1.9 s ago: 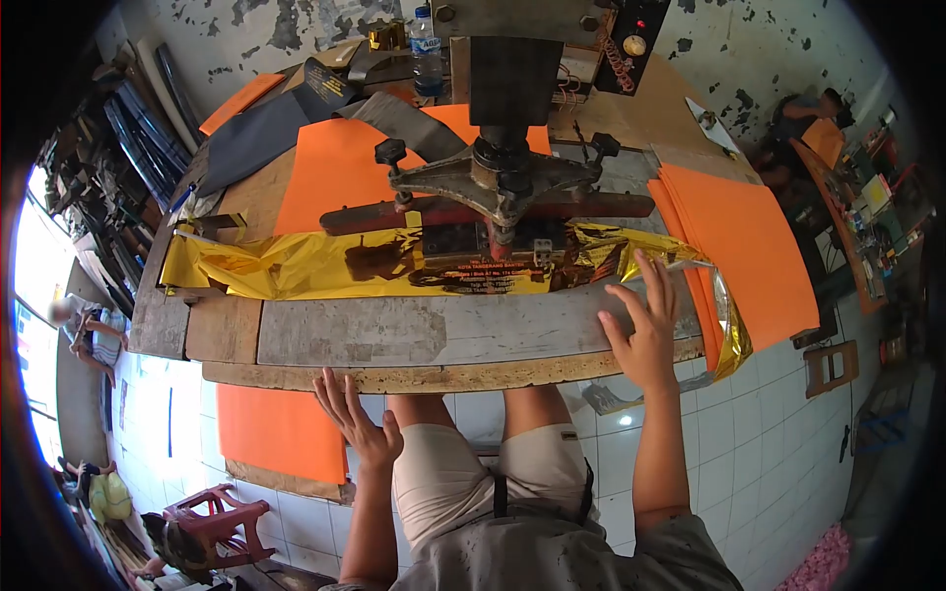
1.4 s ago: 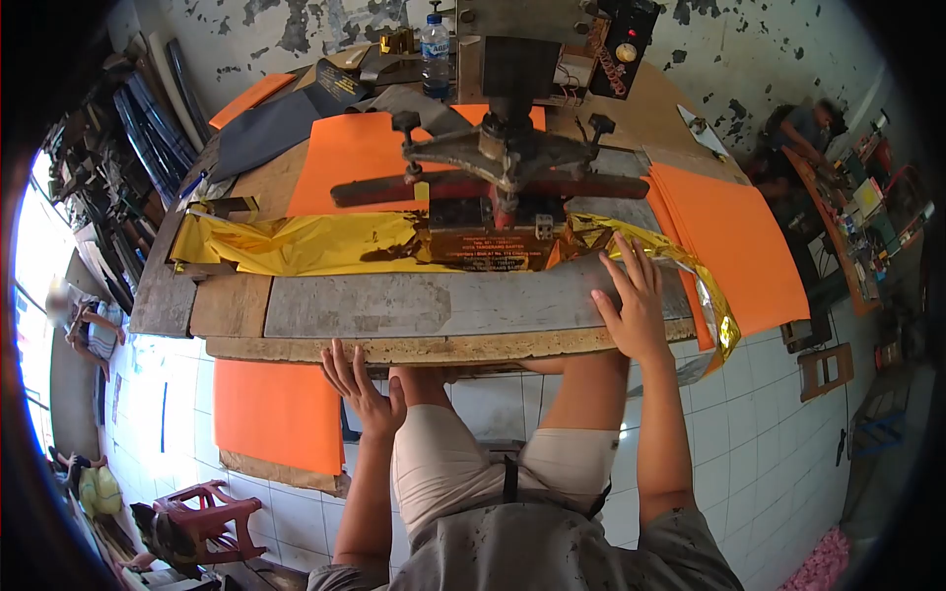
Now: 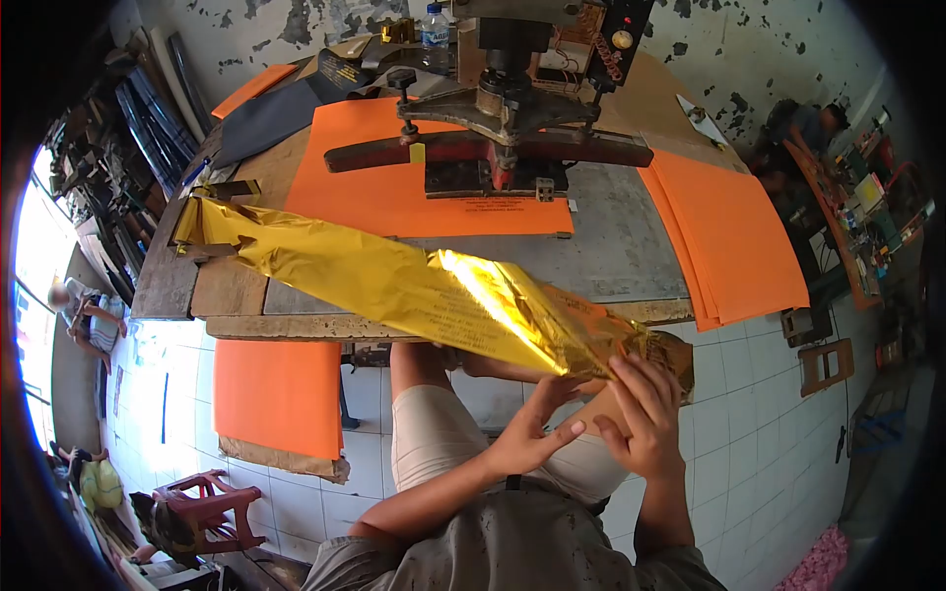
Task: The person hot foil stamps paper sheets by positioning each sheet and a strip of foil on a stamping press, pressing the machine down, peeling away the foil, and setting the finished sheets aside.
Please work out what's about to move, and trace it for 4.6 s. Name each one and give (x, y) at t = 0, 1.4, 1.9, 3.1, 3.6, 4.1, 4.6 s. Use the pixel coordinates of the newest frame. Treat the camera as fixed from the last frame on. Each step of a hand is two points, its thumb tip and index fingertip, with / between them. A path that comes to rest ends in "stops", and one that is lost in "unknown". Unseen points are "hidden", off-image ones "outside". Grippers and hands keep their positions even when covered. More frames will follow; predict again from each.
gold foil strip: (436, 295) (373, 447) (364, 451) (237, 279) stops
orange paper sheet: (399, 189) (399, 189) (399, 189) (397, 180) (409, 177) (416, 272) (428, 281)
left hand: (581, 420)/(579, 373) (222, 448)/(238, 394) (198, 429)/(213, 408) (304, 223)/(281, 212) (297, 195)/(288, 187) (259, 341)/(233, 323) (468, 382)/(474, 367)
right hand: (599, 418)/(615, 380) (529, 452)/(521, 417) (581, 405)/(584, 377) (562, 226)/(574, 224) (569, 215)/(575, 216) (595, 337)/(597, 332) (587, 372)/(589, 362)

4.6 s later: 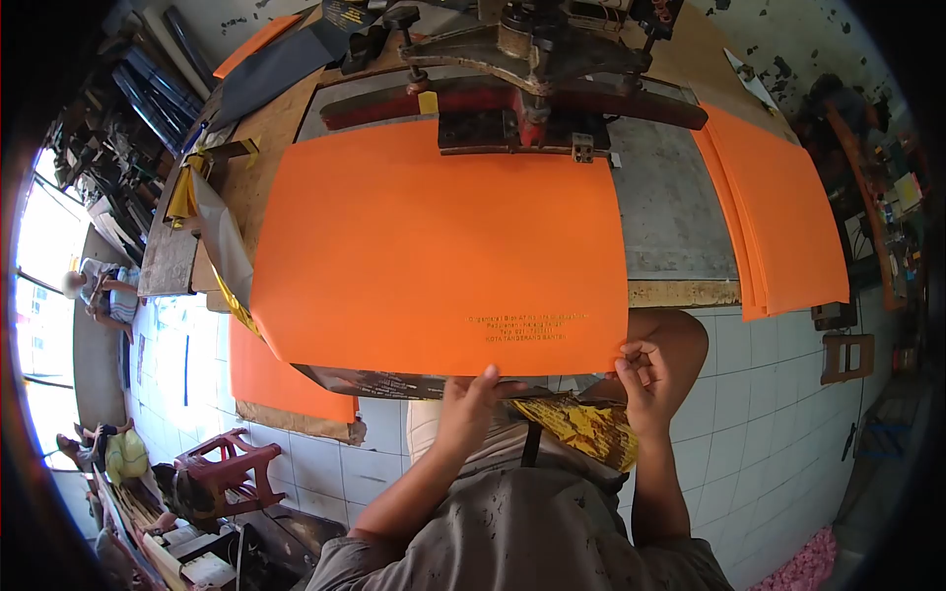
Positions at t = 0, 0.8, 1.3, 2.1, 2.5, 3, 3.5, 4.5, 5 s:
orange paper sheet: (440, 251) (453, 244) (456, 246) (455, 248) (454, 248) (458, 314) (478, 339) hidden hidden
left hand: (486, 366)/(494, 347) (393, 356)/(413, 363) (340, 369)/(357, 371) (336, 371)/(351, 373) (338, 370)/(352, 372) (252, 411)/(276, 369) (252, 348)/(251, 309) unknown
right hand: (621, 361)/(623, 350) (629, 372)/(639, 362) (631, 363)/(640, 353) (634, 366)/(645, 357) (634, 366)/(645, 357) (652, 416)/(644, 379) (676, 346)/(693, 288) unknown

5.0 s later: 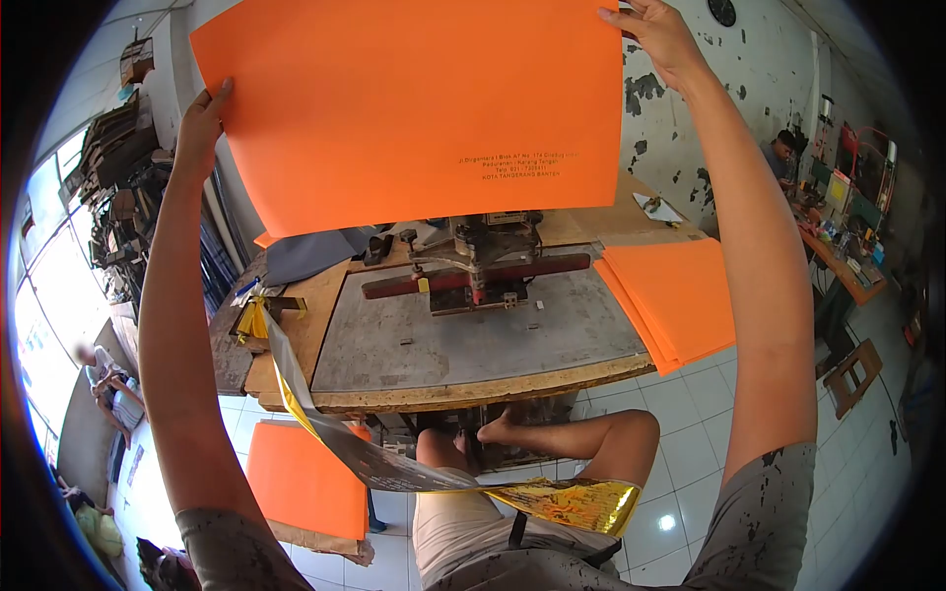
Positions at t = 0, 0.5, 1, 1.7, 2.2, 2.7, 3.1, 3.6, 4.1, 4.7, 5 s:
orange paper sheet: (421, 111) (444, 102) (531, 182) (692, 297) (687, 301) (680, 293) stops
orange paper sheet: (303, 480) (303, 480) (303, 480) (303, 480) (303, 480) (303, 480) (303, 476) (299, 476) (284, 455) (332, 488) (360, 427)
left hand: (227, 78)/(237, 81) (243, 64)/(250, 68) (379, 153)/(374, 152) (597, 376)/(601, 361) (377, 517)/(377, 528) (370, 509)/(350, 496) (363, 509)/(351, 501) (341, 503)/(340, 509) (313, 502)/(312, 509) (304, 538)/(281, 546) (260, 518)/(257, 506)
right hand: (604, 13)/outside (622, 7)/outside (723, 110)/(719, 100) (683, 300)/(692, 285) (637, 305)/(656, 282) (621, 313)/(633, 285) (536, 412)/(544, 379) (517, 428)/(520, 400) (357, 521)/(340, 487) (338, 460)/(319, 450) (517, 409)/(503, 399)

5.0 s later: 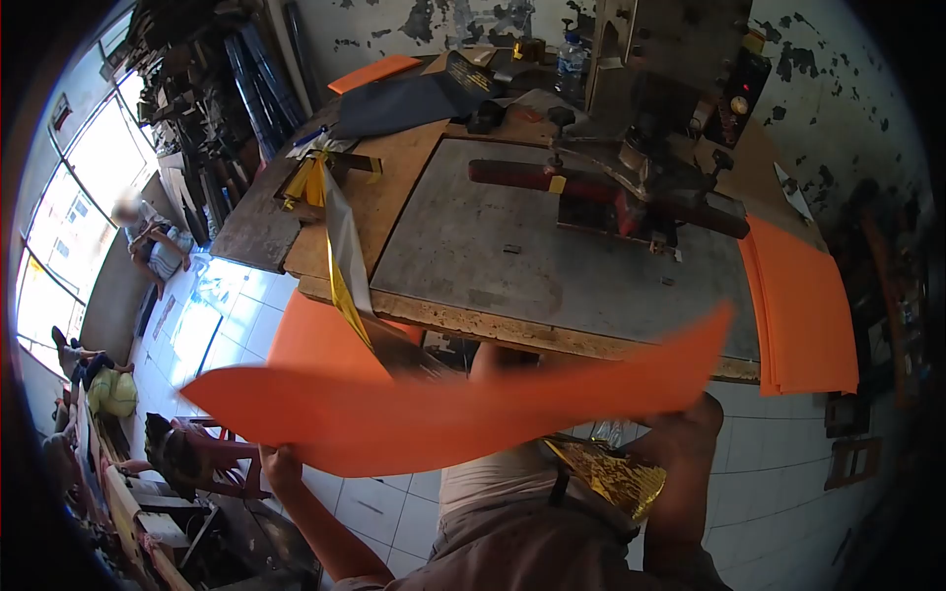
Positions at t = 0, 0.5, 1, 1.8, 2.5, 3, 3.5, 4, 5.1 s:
orange paper sheet: (451, 414) (621, 454) (638, 460) (593, 316) (534, 212) (531, 214) (549, 204) (599, 160) (612, 157)
left hand: (278, 441)/(277, 423) (309, 477)/(319, 471) (328, 424)/(330, 414) (426, 263)/(424, 248) (437, 152)/(432, 150) (428, 150)/(420, 148) (429, 172)/(419, 152) (498, 255)/(498, 229) (501, 261)/(502, 231)
right hand: (651, 415)/(636, 391) (725, 494)/(728, 486) (740, 490)/(738, 479) (714, 304)/(713, 282) (675, 208)/(676, 194) (677, 199)/(676, 186) (687, 224)/(685, 208) (678, 296)/(681, 262) (677, 297)/(682, 263)

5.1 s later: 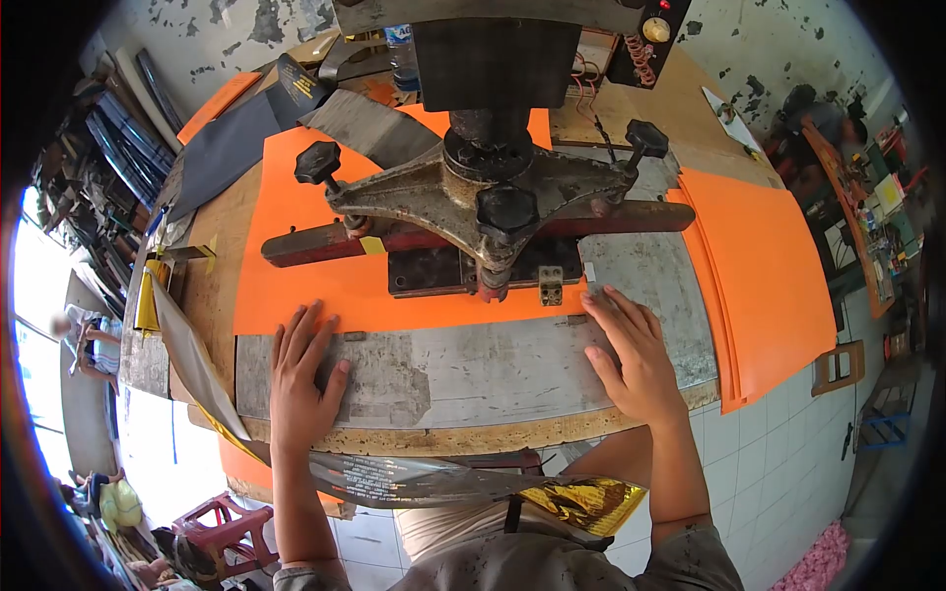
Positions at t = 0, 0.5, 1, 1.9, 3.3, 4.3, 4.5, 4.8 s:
orange paper sheet: (370, 276) (372, 273) (370, 275) (370, 272) (365, 276) (360, 280) (352, 276) (306, 200)
right hand: (591, 350)/(593, 300) (590, 352)/(592, 306) (592, 350)/(591, 310) (597, 343)/(591, 301) (596, 345)/(589, 307) (593, 357)/(591, 317) (595, 393)/(596, 372) (480, 519)/(475, 501)

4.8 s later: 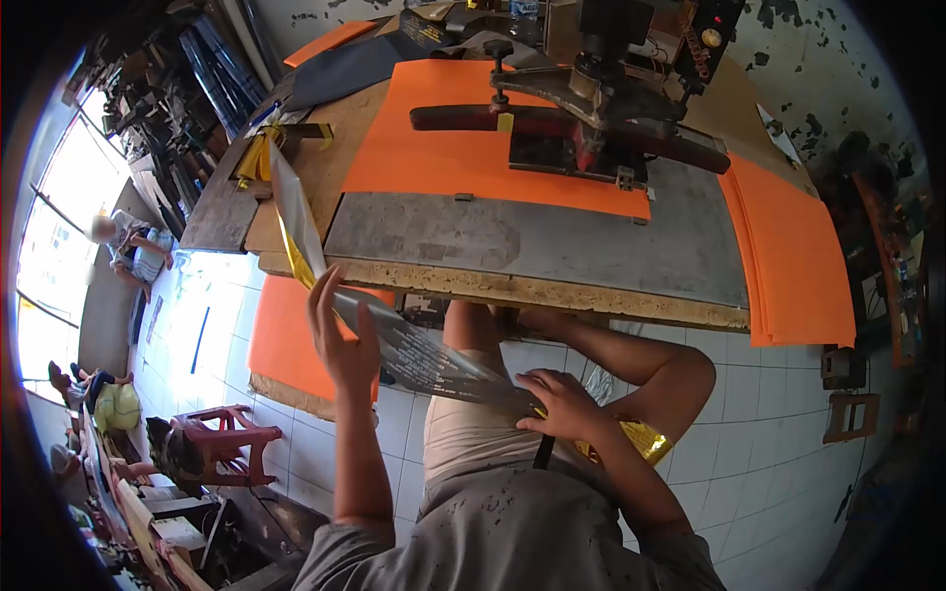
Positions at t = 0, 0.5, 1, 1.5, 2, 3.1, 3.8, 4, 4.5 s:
gold foil strip: (421, 362) (457, 315) (500, 251) (531, 198) (489, 165) (494, 162) stops
left hand: (366, 303)/(330, 270) (321, 349)/(302, 306) (321, 176)/(321, 153) (397, 168)/(398, 139) (401, 151)/(400, 127) (384, 154)/(383, 121) (422, 299)/(389, 265) stops
right hand: (524, 407)/(525, 384) (634, 449)/(643, 446) (748, 345)/(748, 358) (777, 236)/(782, 244) (764, 193)/(769, 201) (779, 191)/(789, 183) (696, 250)/(704, 238) stops

